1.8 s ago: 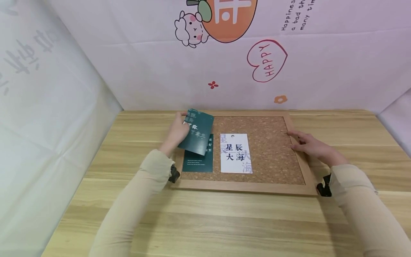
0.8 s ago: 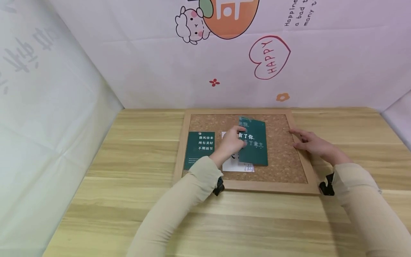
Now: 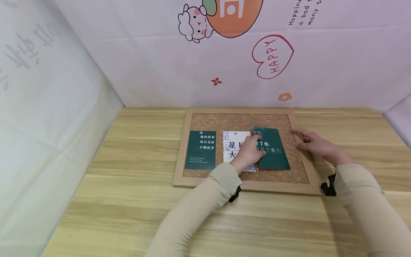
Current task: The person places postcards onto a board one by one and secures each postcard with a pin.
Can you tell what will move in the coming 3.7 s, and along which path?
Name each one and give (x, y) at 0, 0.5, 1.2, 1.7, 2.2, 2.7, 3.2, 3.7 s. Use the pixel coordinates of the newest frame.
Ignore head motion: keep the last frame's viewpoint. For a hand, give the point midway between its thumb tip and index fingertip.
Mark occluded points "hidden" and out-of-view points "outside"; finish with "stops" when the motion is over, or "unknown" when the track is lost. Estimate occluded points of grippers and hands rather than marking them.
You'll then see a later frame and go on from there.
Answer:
dark green postcard with white lettering: (271, 148) (275, 150) (279, 152) stops
left hand: (269, 143) (275, 147) (280, 151) stops
right hand: (296, 136) (296, 136) (295, 136) (295, 136) (295, 136) (296, 136) (298, 134) (315, 133)

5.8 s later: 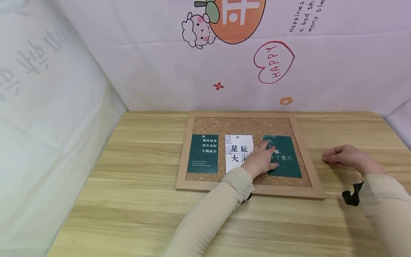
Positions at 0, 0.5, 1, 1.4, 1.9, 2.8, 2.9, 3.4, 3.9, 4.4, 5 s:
small metal pushpin: hidden hidden hidden (286, 136) (277, 137) stops

